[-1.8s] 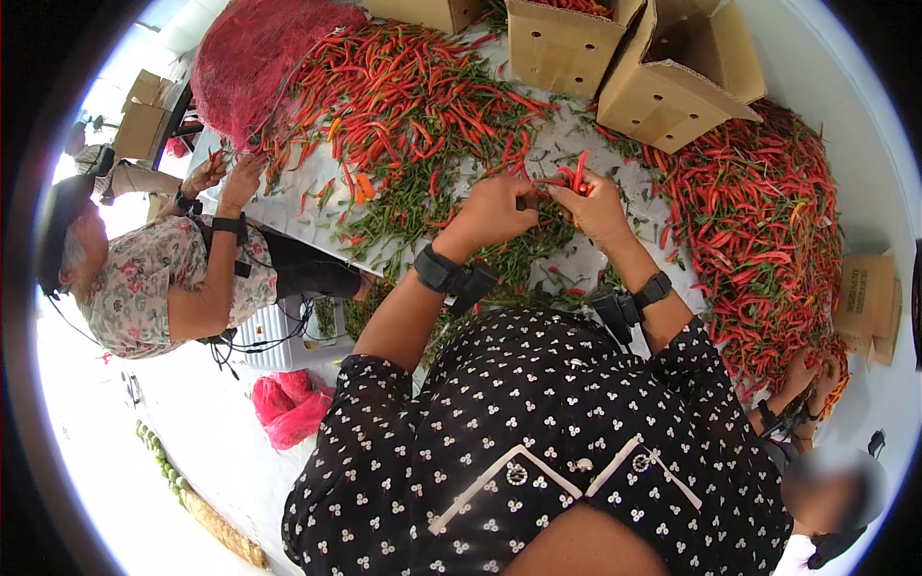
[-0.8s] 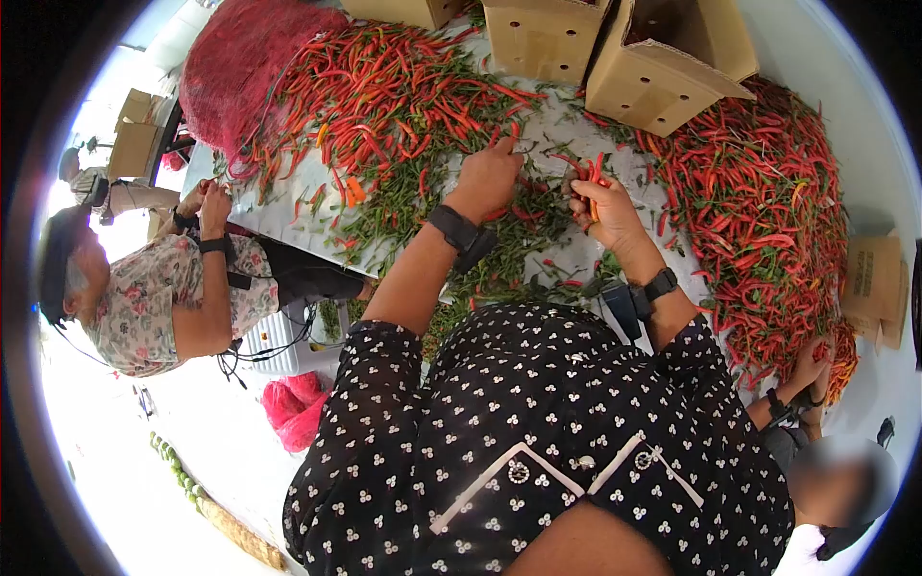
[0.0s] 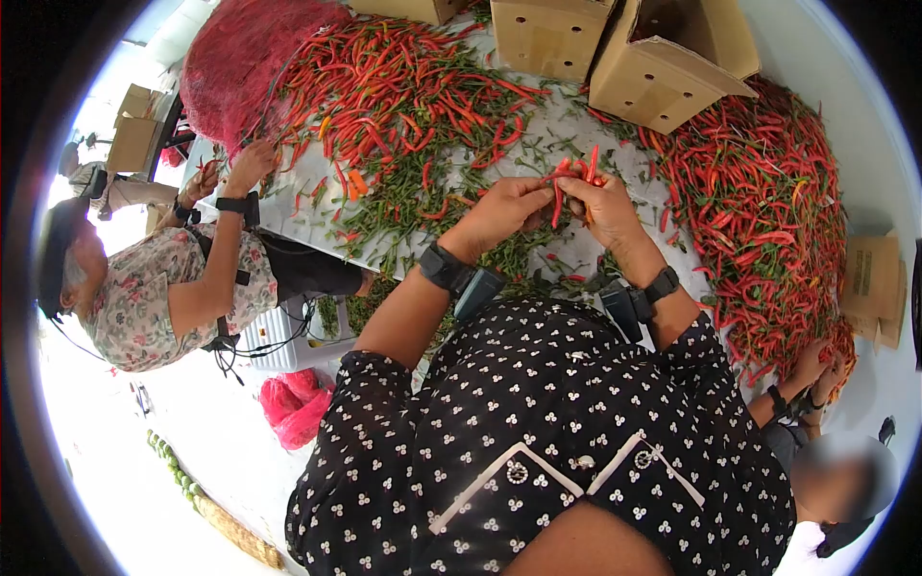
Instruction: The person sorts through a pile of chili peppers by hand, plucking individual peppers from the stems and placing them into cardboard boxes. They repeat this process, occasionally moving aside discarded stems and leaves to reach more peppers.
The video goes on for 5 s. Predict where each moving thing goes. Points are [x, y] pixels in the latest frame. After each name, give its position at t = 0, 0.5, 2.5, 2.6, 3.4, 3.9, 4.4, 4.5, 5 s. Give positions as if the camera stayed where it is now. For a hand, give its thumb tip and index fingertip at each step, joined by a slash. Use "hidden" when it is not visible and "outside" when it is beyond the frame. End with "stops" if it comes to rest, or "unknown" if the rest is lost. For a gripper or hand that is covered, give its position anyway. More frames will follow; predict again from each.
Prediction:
small red chili pepper: hidden hidden hidden hidden [547, 213] [585, 214] [681, 362] [681, 397] hidden
left hand: [550, 194]/[559, 206] [548, 174]/[550, 174] unknown

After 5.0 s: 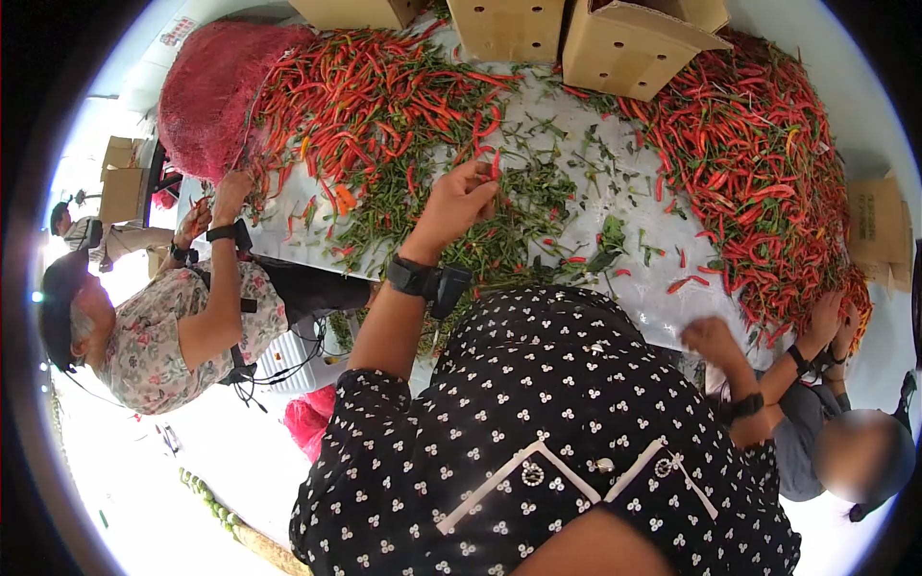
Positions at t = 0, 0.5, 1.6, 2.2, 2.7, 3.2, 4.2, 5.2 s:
bunch of red chili peppers: [496, 167] [503, 179] [531, 181] hidden hidden [534, 193] [550, 200] [573, 175]
left hand: [496, 185]/[498, 179] [499, 211]/[495, 195] [489, 190]/[483, 176] [492, 186]/[484, 172] [483, 204]/[473, 188] [503, 198]/[500, 185] [500, 210]/[493, 202] [524, 243]/[536, 215]
right hand: [684, 336]/[690, 341] [501, 192]/[502, 189] [512, 182]/[510, 182] [528, 153]/[537, 160] [533, 169]/[535, 178] [518, 172]/[518, 174] [535, 180]/[536, 183] [564, 145]/[564, 161]

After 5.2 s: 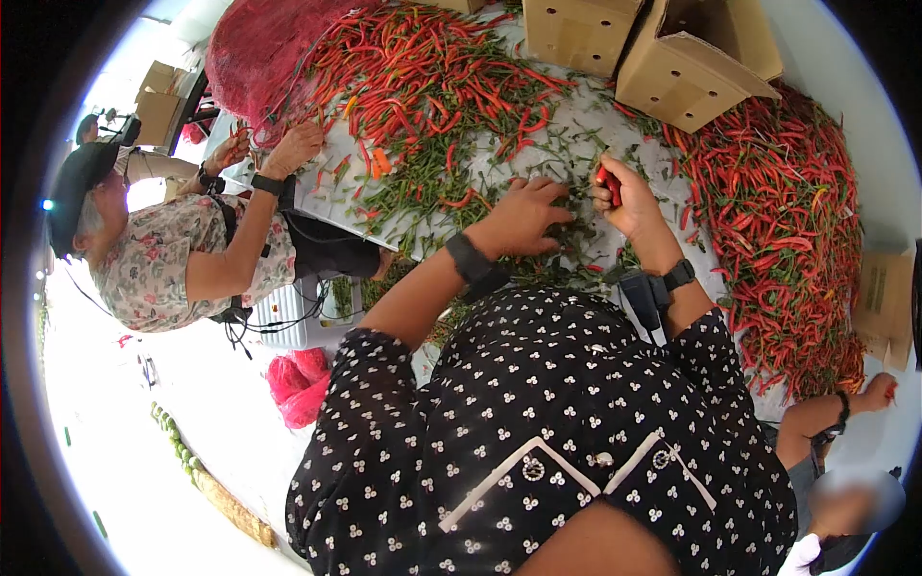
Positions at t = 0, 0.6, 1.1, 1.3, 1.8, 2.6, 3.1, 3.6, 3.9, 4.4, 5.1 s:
bunch of red chili peppers: [609, 186] [581, 196] [567, 179] [562, 184] [575, 203] [617, 102] [667, 63] [610, 119] [578, 155] [591, 163] [580, 160]
dark green chili pepper: hidden hidden [541, 173] [542, 183] [562, 202] [591, 92] [626, 43] hidden hidden hidden hidden
left hand: [549, 241]/[566, 217] [466, 207]/[454, 204] [520, 171]/[522, 179] [539, 176]/[537, 185] [501, 189]/[487, 192] [489, 157]/[491, 149] [520, 138]/[513, 126] [514, 147]/[516, 153] [540, 149]/[546, 151] [555, 164]/[547, 168] [527, 157]/[533, 153]
right hand: [606, 155]/[603, 170] [577, 165]/[572, 175] [541, 187]/[540, 186] [537, 194]/[537, 192] [563, 183]/[560, 196] [584, 100]/[591, 96] [626, 44]/[634, 38] [579, 118]/[579, 117] [549, 160]/[548, 159] [566, 150]/[571, 148] [554, 162]/[560, 166]

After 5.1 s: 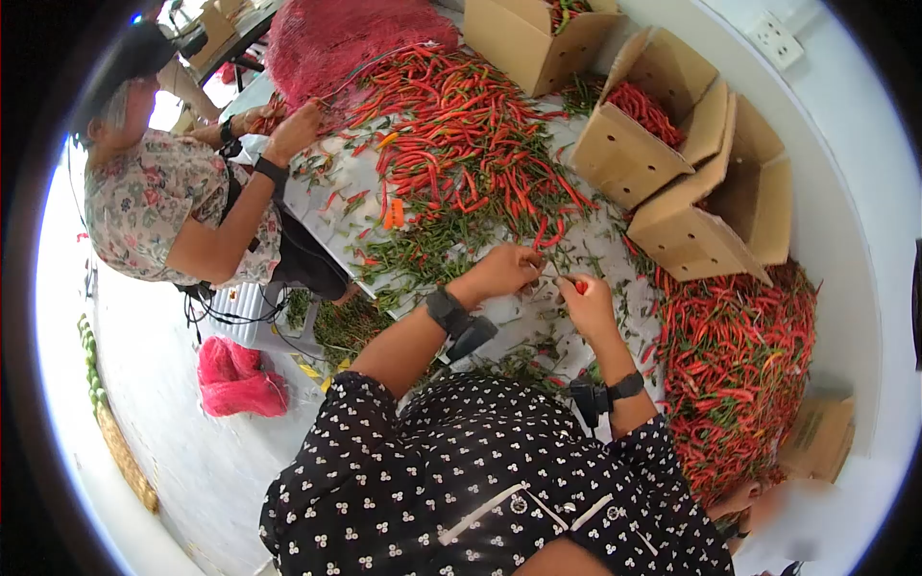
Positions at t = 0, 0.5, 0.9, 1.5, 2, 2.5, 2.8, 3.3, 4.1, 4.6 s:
bunch of red chili peppers: [581, 287] [593, 289] [593, 287] [597, 278] [607, 288] [610, 290] [622, 291] [605, 296] [581, 291] [592, 290]
left hand: [537, 269]/[543, 267] [568, 148]/[569, 143] [561, 231]/[561, 223] [561, 281]/[559, 280] [561, 299]/[562, 298] [564, 282]/[560, 280] [575, 288]/[572, 285] [523, 291]/[524, 287] [553, 297]/[557, 290] [558, 303]/[555, 309]
right hand: [558, 282]/[561, 284] [574, 281]/[572, 288] [577, 281]/[573, 286] [579, 270]/[576, 268] [591, 281]/[588, 284] [589, 281]/[592, 280] [608, 280]/[602, 281] [610, 284]/[604, 293] [566, 293]/[568, 289] [578, 293]/[573, 292]

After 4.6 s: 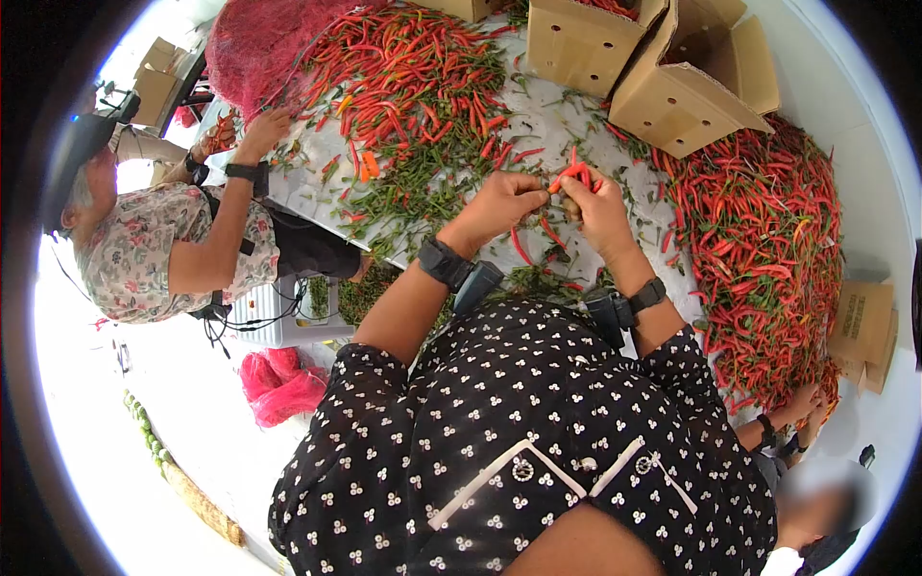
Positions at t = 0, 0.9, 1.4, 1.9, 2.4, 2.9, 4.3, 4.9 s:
bunch of red chili peppers: [578, 176] [593, 199] [579, 193] [591, 193] [582, 197] [600, 190] [622, 126] [564, 204]
left hand: [545, 198]/[546, 207] [531, 201]/[527, 191] [542, 203]/[539, 197] [526, 206]/[528, 199] [509, 203]/[512, 194] [507, 197]/[509, 187] [531, 174]/[530, 169] [536, 184]/[536, 198]
right hand: [563, 183]/[559, 184] [581, 187]/[579, 194] [565, 184]/[563, 188] [583, 178]/[580, 190] [567, 186]/[570, 194] [589, 190]/[581, 186] [602, 126]/[603, 125] [546, 214]/[542, 207]

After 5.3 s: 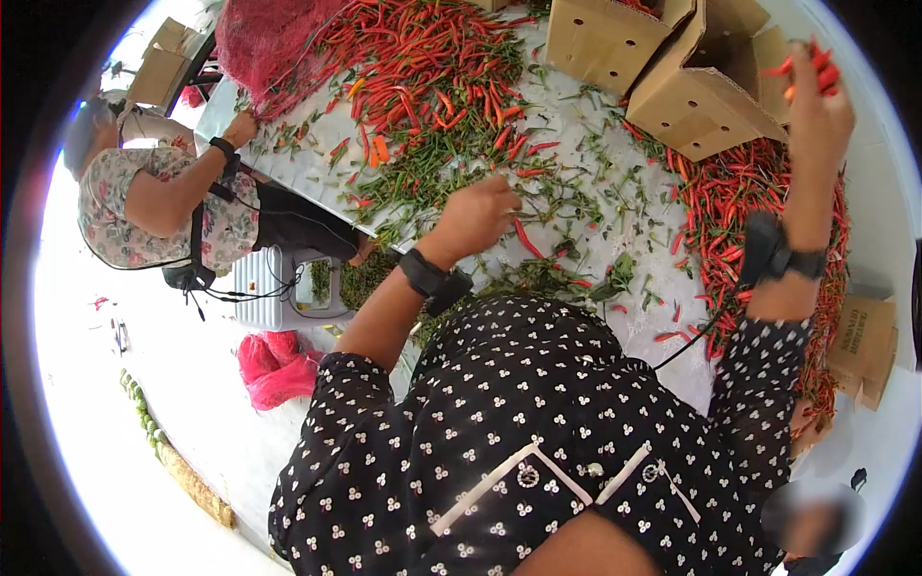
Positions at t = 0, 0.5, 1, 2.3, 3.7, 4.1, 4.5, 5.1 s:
long red chili pepper: [526, 240] [557, 176] [585, 183] [587, 181] [599, 166] [598, 171] [605, 185] [585, 195]
left hand: [509, 212]/[508, 204] [537, 198]/[533, 192] [554, 199]/[557, 176] [555, 185]/[550, 179] [567, 185]/[563, 189] [567, 190]/[563, 192] [554, 189]/[551, 180] [552, 191]/[543, 186]
right hand: [783, 46]/[785, 50] [578, 175]/[579, 177] [576, 182]/[577, 186] [572, 183]/[570, 182] [583, 177]/[579, 172] [587, 173]/[582, 175] [599, 180]/[595, 184] [582, 178]/[572, 179]

